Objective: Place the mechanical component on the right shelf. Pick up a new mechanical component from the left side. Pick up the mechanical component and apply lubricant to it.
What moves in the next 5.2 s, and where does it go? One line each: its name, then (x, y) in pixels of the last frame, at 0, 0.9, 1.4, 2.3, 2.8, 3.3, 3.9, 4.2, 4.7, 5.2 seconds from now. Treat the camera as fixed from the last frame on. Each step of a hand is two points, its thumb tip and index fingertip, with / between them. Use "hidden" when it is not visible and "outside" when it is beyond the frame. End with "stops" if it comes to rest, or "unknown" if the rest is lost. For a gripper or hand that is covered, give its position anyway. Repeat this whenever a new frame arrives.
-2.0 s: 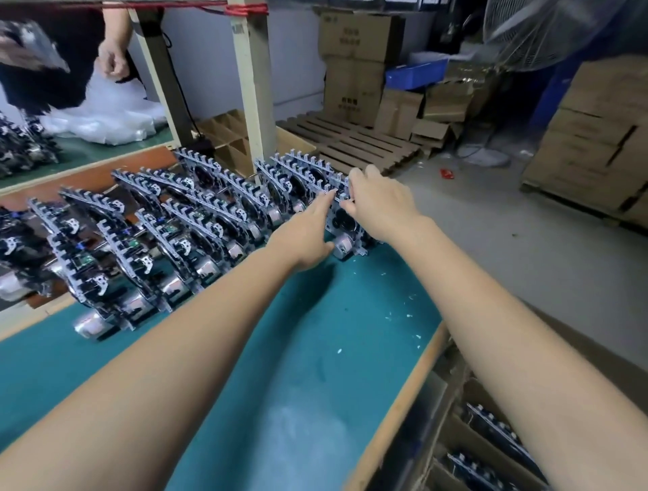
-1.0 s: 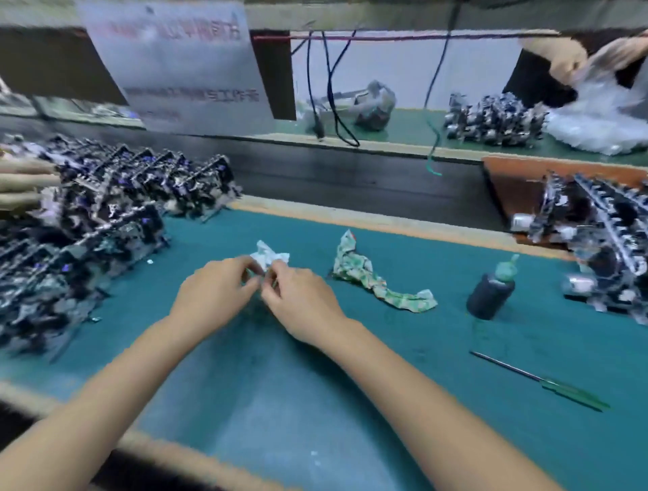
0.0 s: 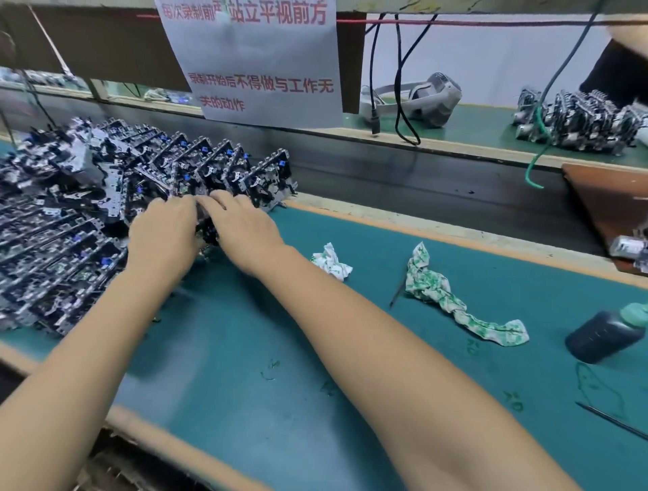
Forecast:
metal cassette mechanism: (200, 225) (537, 358) (551, 391) (557, 393) (563, 394) (553, 393) (547, 363) (543, 366) (544, 366) (555, 363)
dark lubricant bottle with green nozzle: (605, 335) (605, 335) (605, 335) (605, 335) (610, 331) outside outside outside outside outside
left hand: (190, 238)/(181, 214) (584, 392)/(563, 413) (534, 451)/(553, 325) (543, 458)/(558, 316) (530, 448)/(544, 313) (572, 361)/(517, 301) (564, 354)/(623, 378) (590, 378)/(540, 402) (605, 409)/(586, 389) (603, 370)/(612, 374)
right hand: (227, 222)/(201, 190) (601, 404)/(609, 423) (582, 441)/(590, 428) (625, 431)/(601, 429) (571, 339)/(597, 323) outside outside outside outside outside

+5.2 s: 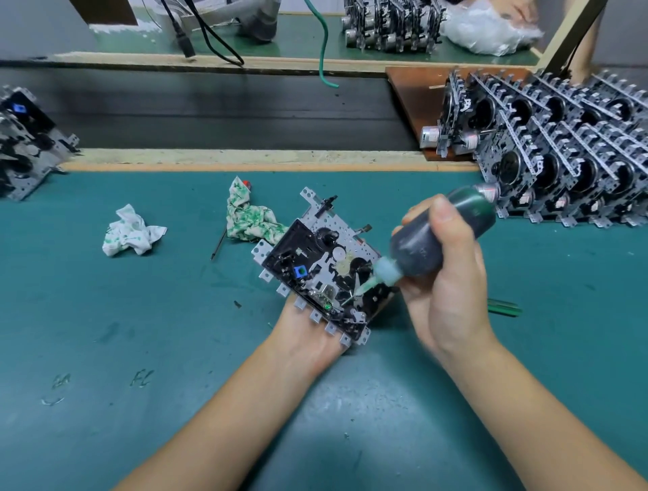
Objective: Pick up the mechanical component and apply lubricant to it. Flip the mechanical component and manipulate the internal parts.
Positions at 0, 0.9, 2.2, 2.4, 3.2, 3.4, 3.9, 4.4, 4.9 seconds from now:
metal cassette mechanism: (322, 269) (347, 293) (325, 287) (324, 282) (330, 290) stops
dark lubricant bottle with green nozzle: (433, 235) (397, 222) stops
green-handled screwdriver: (498, 307) (498, 307) (498, 307) (425, 291) (426, 339) (433, 346) (432, 348) (428, 347) (439, 354)
left hand: (360, 261)/(371, 262) (347, 274)/(334, 245) (266, 214)/(372, 249) (279, 209)/(374, 252) (301, 236)/(366, 267) (301, 235)/(365, 267) (302, 235)/(363, 266) stops
right hand: (428, 205)/(417, 213) (383, 229)/(405, 204) (326, 359)/(317, 327) (399, 287)/(409, 280) (359, 295)/(383, 341) (362, 303)/(386, 344) (364, 300)/(394, 345) (363, 302)/(409, 344) (363, 302)/(415, 340)

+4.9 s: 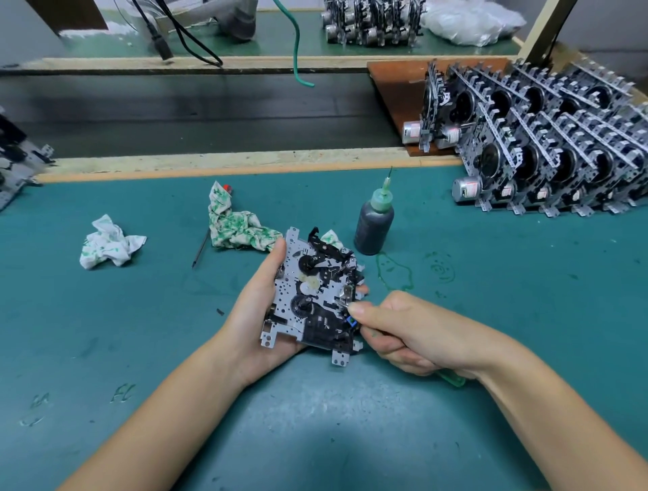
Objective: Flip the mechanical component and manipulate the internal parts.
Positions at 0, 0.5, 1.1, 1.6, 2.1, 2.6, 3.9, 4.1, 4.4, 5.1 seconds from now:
metal cassette mechanism: (315, 295) (318, 287) (315, 292) (315, 294) (314, 294) (317, 319) (340, 305) stops
green-handled screwdriver: (420, 354) (425, 326) (419, 346) (415, 349) (446, 326) (480, 301) stops
left hand: (286, 240)/(344, 264) (262, 227)/(349, 259) (275, 241)/(346, 266) (281, 244)/(345, 267) (282, 245)/(344, 265) (316, 259)/(364, 293) (336, 351)/(265, 359) (343, 369)/(265, 357) (340, 377)/(271, 361) (335, 370)/(270, 358)
right hand: (346, 303)/(397, 340) (368, 273)/(391, 316) (352, 294)/(393, 348) (346, 301)/(392, 345) (345, 300)/(389, 355) (388, 313)/(383, 271) (362, 349)/(408, 329) (367, 335)/(409, 326) (360, 340)/(412, 327) (375, 330)/(412, 322)

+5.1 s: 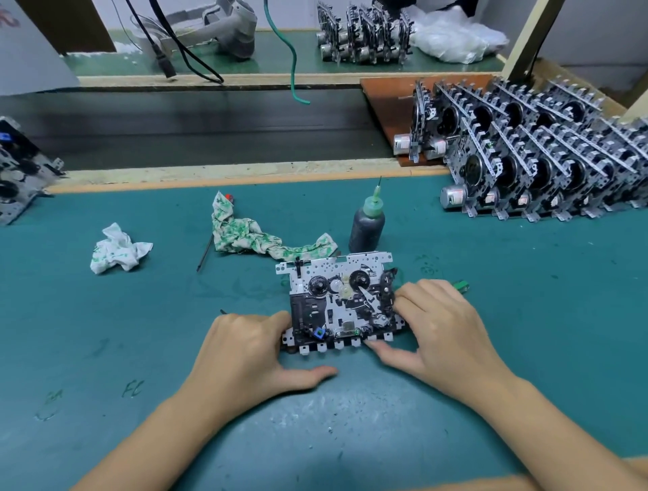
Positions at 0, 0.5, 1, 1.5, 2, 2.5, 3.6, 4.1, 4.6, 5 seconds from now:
metal cassette mechanism: (339, 302) (341, 302) (340, 303) (339, 302) (342, 305) (338, 301) (321, 290) stops
left hand: (331, 364)/(271, 354) (338, 374)/(281, 356) (319, 343)/(267, 351) (332, 347)/(268, 355) (338, 359)/(271, 359) (293, 292)/(285, 337) (333, 264)/(345, 261) (332, 268)/(343, 243) (333, 265)/(349, 257) (333, 265)/(350, 258)
right hand: (369, 328)/(404, 320) (360, 339)/(403, 323) (362, 338)/(400, 319) (363, 345)/(401, 326) (359, 338)/(399, 322) (375, 304)/(393, 330) (328, 303)/(332, 273) (329, 305)/(333, 277) (353, 311)/(354, 281) (359, 310)/(354, 292)

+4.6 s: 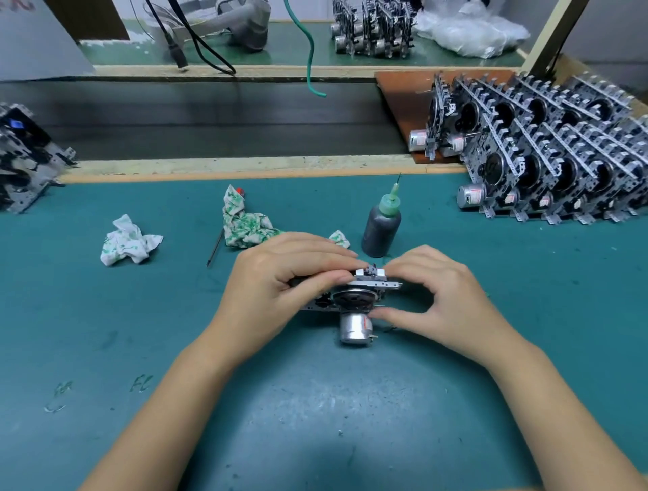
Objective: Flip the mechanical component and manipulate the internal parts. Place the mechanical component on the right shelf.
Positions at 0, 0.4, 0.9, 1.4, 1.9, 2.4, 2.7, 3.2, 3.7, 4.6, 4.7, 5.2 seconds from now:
metal cassette mechanism: (342, 292) (344, 291) (343, 299) (355, 305) outside outside outside outside outside hidden hidden hidden
metal cassette mechanism: (28, 157) (28, 157) (28, 157) (28, 157) (28, 157) (28, 157) (28, 157) (28, 157) (28, 157) outside outside outside
left hand: (349, 264)/(366, 257) (349, 264)/(367, 258) (347, 276)/(345, 254) (343, 272)/(329, 266) outside outside outside outside (356, 228)/(363, 249) outside outside outside
right hand: (366, 312)/(368, 281) (374, 311)/(367, 292) (370, 277)/(383, 264) (342, 273)/(380, 276) outside outside outside outside (352, 207)/(372, 221) outside outside (18, 148)/(15, 148)

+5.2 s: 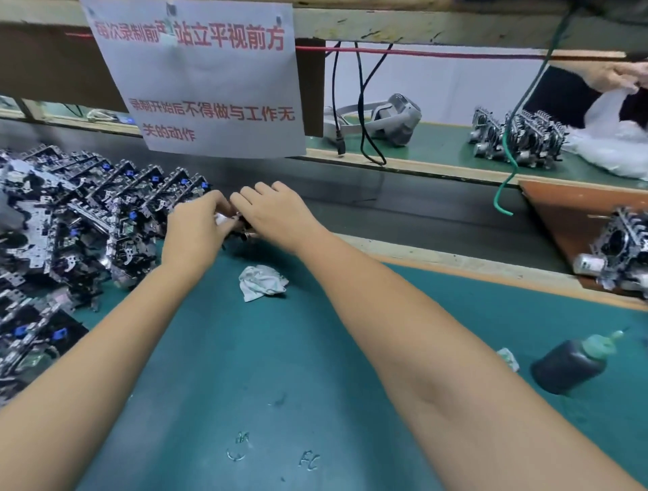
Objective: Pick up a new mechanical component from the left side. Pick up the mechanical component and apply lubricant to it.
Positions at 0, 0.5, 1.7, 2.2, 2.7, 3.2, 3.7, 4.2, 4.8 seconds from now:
metal cassette mechanism: (235, 225) (469, 346) (611, 482) outside outside outside outside outside outside
dark lubricant bottle with green nozzle: (570, 364) (570, 364) (570, 364) (570, 364) (584, 362) (642, 356) outside outside outside
green-stained white rag: (506, 358) (506, 358) (577, 443) (642, 445) outside stops
left hand: (235, 217)/(227, 212) (400, 314)/(407, 311) outside/(482, 339) outside/(497, 356) outside/(561, 366) outside/(558, 371) outside/(557, 377) outside/(570, 384) outside/(551, 366)
right hand: (254, 216)/(247, 213) (413, 340)/(423, 307) (555, 478)/(553, 423) outside (548, 364)/(573, 336) (624, 348)/(629, 326) outside outside/(647, 348) outside

